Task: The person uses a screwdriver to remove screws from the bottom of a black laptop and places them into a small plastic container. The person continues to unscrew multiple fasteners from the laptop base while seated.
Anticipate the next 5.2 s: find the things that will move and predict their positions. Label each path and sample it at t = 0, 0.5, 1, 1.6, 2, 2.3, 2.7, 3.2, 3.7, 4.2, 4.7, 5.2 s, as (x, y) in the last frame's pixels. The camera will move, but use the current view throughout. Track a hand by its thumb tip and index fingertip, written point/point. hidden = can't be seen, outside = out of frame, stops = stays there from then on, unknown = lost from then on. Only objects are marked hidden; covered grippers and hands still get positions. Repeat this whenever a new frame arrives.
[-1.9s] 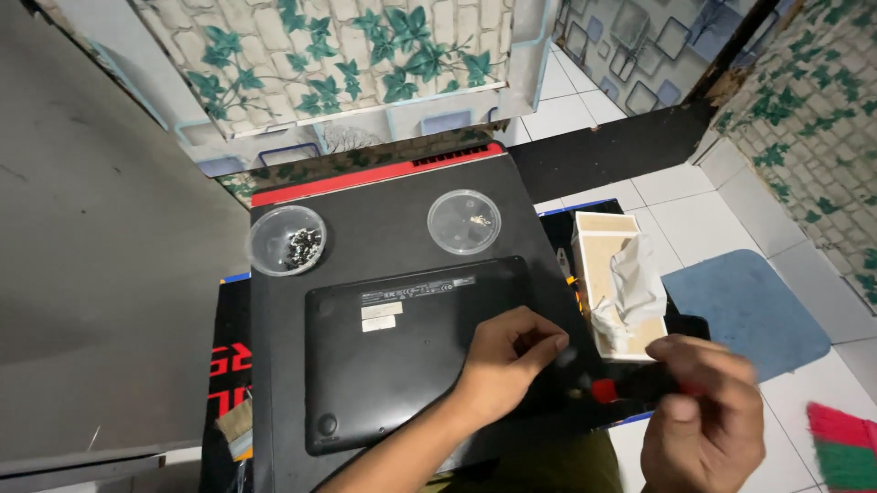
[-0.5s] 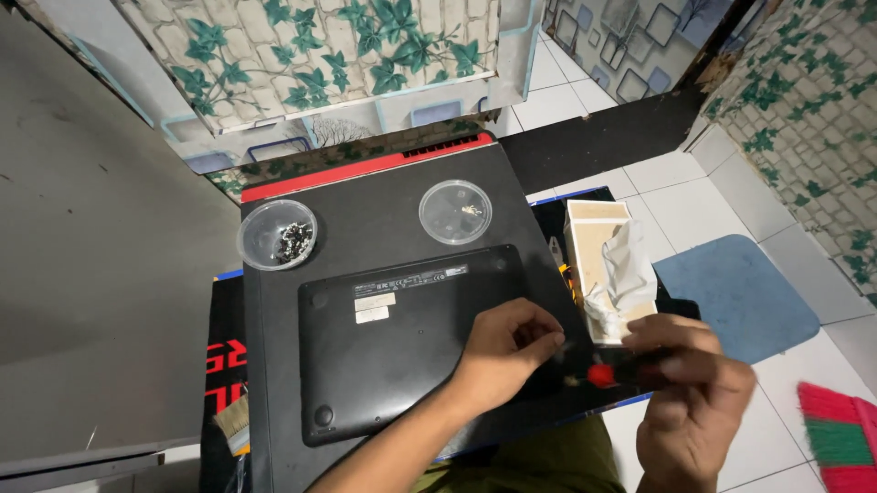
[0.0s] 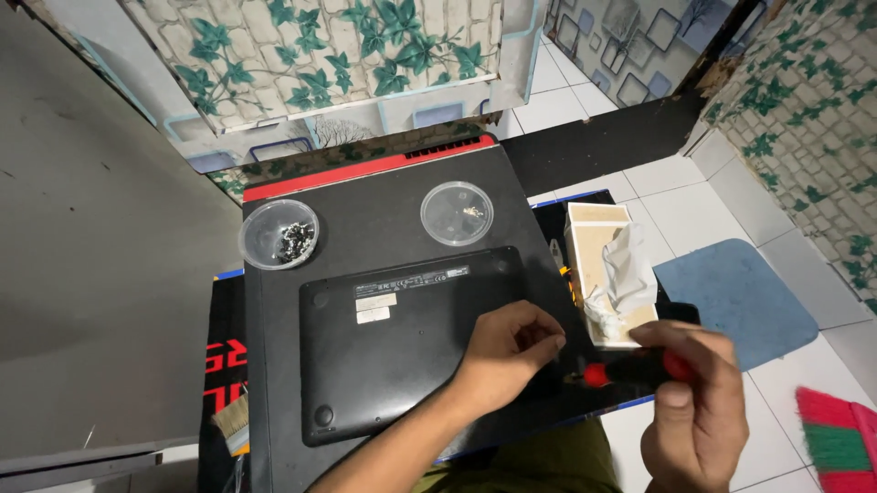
red and black screwdriver: (628, 371) (632, 370) (638, 371) (633, 369) (631, 367) (634, 371) (635, 367) (635, 366) (650, 376) (642, 370) (630, 377) (681, 368)
left hand: (561, 341)/(562, 340) (563, 342)/(563, 340) (559, 340)/(558, 339) (559, 339)/(560, 340) (559, 338)/(560, 339) (559, 339)/(560, 339) (561, 341)/(561, 340) (560, 342)/(562, 340) (557, 341)/(561, 337) (548, 389)/(559, 376) (552, 387)/(564, 375) (553, 361)/(561, 370)
right hand: (677, 385)/(652, 337) (666, 387)/(674, 349) (658, 395)/(674, 366) (644, 376)/(666, 343) (656, 370)/(668, 337) (643, 378)/(668, 349) (647, 371)/(671, 354) (654, 371)/(678, 339) (646, 380)/(702, 361) (675, 393)/(680, 347) (625, 403)/(664, 342) (693, 379)/(796, 366)

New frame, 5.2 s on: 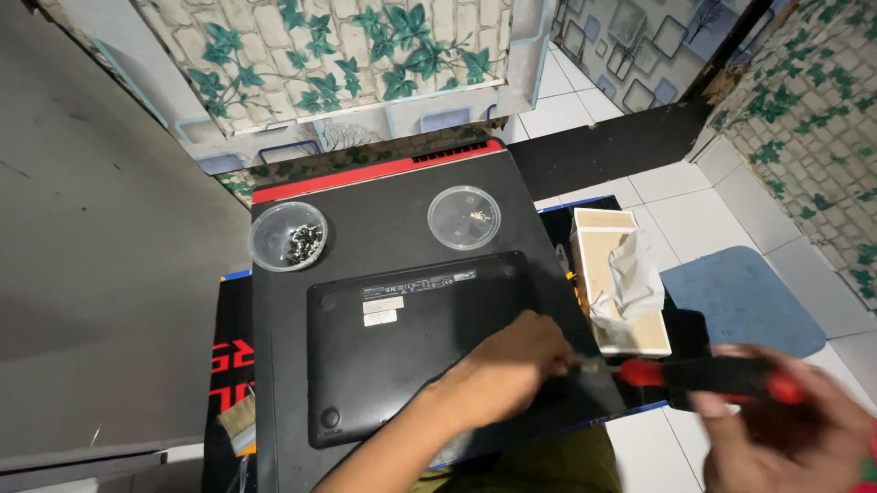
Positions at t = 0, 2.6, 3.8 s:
red and black screwdriver: (688, 375) (652, 323) (668, 476)
left hand: (559, 367)/(567, 376) outside/(462, 492) (622, 479)/(626, 460)
right hand: (700, 386)/(805, 375) (605, 343)/(661, 316) (626, 455)/(633, 464)

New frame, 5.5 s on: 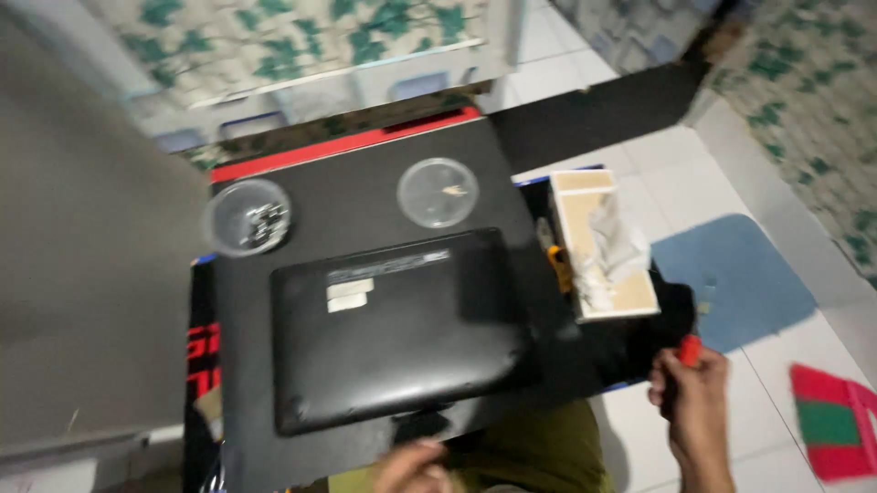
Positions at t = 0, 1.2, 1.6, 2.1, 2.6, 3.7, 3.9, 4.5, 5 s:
red and black screwdriver: (689, 351) (415, 384) (374, 392) (353, 386) (300, 417) (262, 456) (272, 444) (270, 447) (245, 452)
right hand: (665, 358)/(684, 356) (413, 381)/(436, 345) (351, 410)/(374, 355) (323, 426)/(343, 362) (266, 471)/(298, 424) (246, 486)/(251, 432) (252, 475)/(247, 431) (249, 457)/(250, 445) outside/(217, 436)

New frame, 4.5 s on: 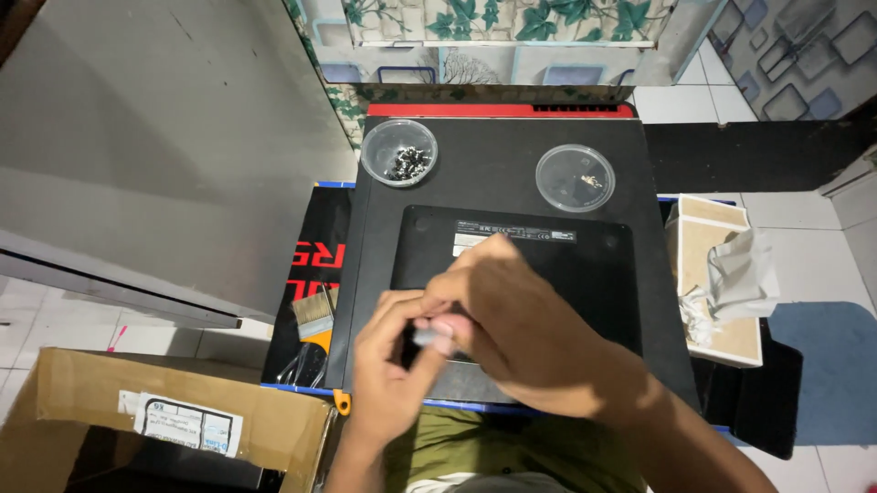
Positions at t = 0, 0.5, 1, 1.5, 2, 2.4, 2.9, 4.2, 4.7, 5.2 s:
red and black screwdriver: (455, 326) (440, 320) (452, 320) (450, 326) (450, 314) (461, 310) (477, 316) (421, 319) (422, 324) (432, 323)
left hand: (451, 337)/(444, 308) (367, 315)/(375, 313) (369, 315)/(374, 315) (373, 314)/(383, 315) (435, 344)/(441, 315) (446, 341)/(452, 340) (460, 343)/(456, 343) (450, 338)/(450, 331) (447, 341)/(448, 327) (463, 340)/(450, 343)
right hand: (440, 326)/(435, 319) (433, 354)/(413, 302) (448, 319)/(426, 319) (454, 327)/(438, 338) (454, 320)/(429, 290) (470, 318)/(440, 284) (495, 310)/(458, 295) (813, 399)/(812, 353) (693, 372)/(701, 368) (700, 376)/(701, 380)

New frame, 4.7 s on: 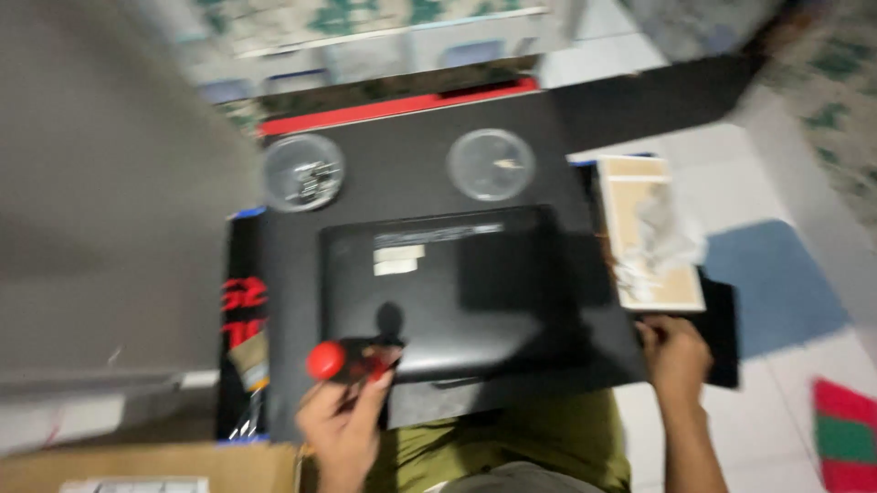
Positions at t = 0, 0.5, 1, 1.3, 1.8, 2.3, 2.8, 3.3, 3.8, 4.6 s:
red and black screwdriver: (352, 362) (359, 362) (350, 363) (352, 370) (360, 396) (361, 362) (409, 341) (414, 345) (416, 355) (424, 346)
left hand: (384, 373)/(381, 358) (395, 372)/(383, 379) (393, 374)/(382, 386) (401, 378)/(388, 376) (404, 385)/(381, 393) (407, 373)/(380, 382) (397, 373)/(385, 376) (382, 395)/(379, 371) (384, 384)/(391, 378) (385, 386)/(387, 375)
right hand: (642, 327)/(648, 321) (649, 328)/(651, 331) (711, 320)/(716, 324) (660, 330)/(672, 324) (635, 345)/(641, 342) (569, 349)/(570, 346) (376, 376)/(427, 363) (373, 376)/(388, 365) (380, 383)/(404, 359) (394, 368)/(410, 347)

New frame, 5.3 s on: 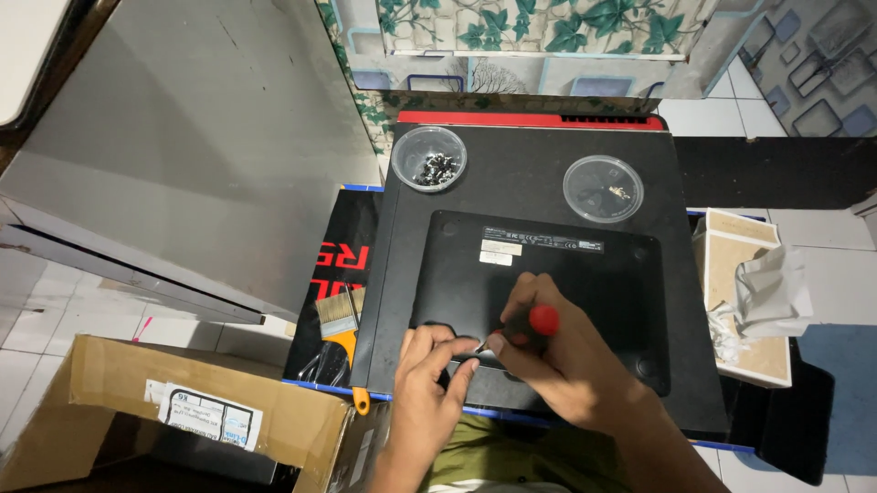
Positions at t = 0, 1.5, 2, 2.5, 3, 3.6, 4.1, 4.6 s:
left hand: (472, 359)/(477, 342) (501, 348)/(492, 328) (476, 352)/(476, 354) (474, 355)/(475, 348) (475, 354)/(478, 349) (474, 354)/(476, 352) (474, 353)/(476, 352) (486, 368)/(492, 311)
right hand: (493, 339)/(512, 333) (480, 348)/(496, 318) (485, 349)/(494, 318) (494, 343)/(498, 318) (498, 342)/(505, 316) (495, 346)/(501, 324) (492, 348)/(498, 323) (490, 358)/(484, 332)

